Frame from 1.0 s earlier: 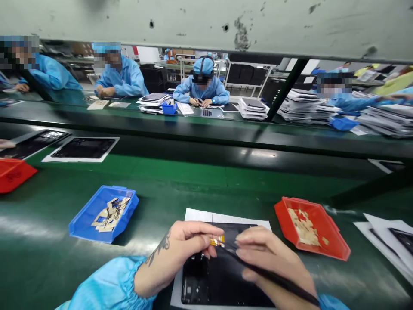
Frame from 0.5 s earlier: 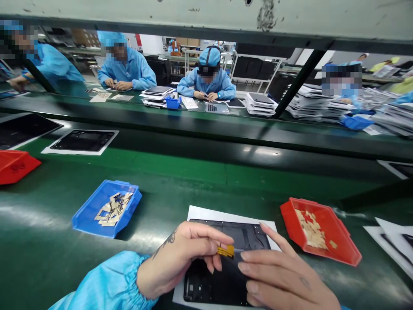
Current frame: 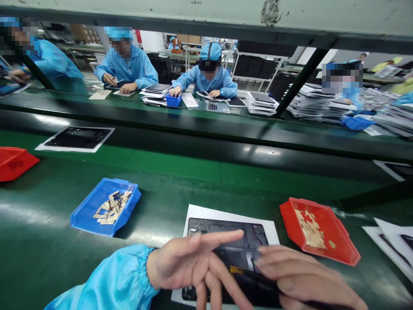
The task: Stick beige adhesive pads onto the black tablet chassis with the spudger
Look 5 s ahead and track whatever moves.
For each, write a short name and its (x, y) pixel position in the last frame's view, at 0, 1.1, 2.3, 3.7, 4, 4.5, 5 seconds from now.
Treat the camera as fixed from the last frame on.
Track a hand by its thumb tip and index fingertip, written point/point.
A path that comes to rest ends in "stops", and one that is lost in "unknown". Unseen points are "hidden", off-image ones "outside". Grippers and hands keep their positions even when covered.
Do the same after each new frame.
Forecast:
black tweezer-like spudger: hidden (226, 208) (221, 212) (226, 216) (225, 216) (225, 215) (223, 218)
small amber adhesive pad: (237, 270) (206, 217) (202, 221) hidden hidden hidden hidden
left hand: (208, 232)/(242, 233) (197, 233)/(207, 227) (199, 234)/(204, 233) (198, 234)/(201, 222) (197, 234)/(201, 222) (198, 234)/(201, 222) (198, 237)/(205, 223)
right hand: (292, 292)/(290, 286) (218, 206)/(221, 208) (213, 212)/(215, 213) (218, 213)/(219, 217) (215, 214)/(218, 217) (216, 213)/(218, 215) (216, 216)/(216, 222)

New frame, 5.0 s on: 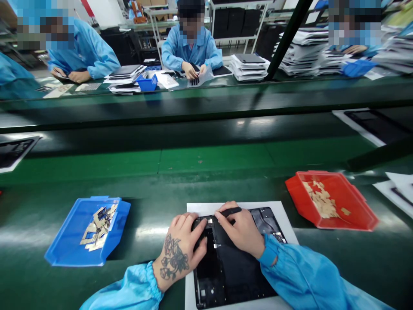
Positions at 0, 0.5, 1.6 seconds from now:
black tweezer-like spudger: (226, 213) (232, 212) (220, 230)
right hand: (218, 212)/(219, 219) (222, 210)/(222, 212) (211, 228)/(210, 231)

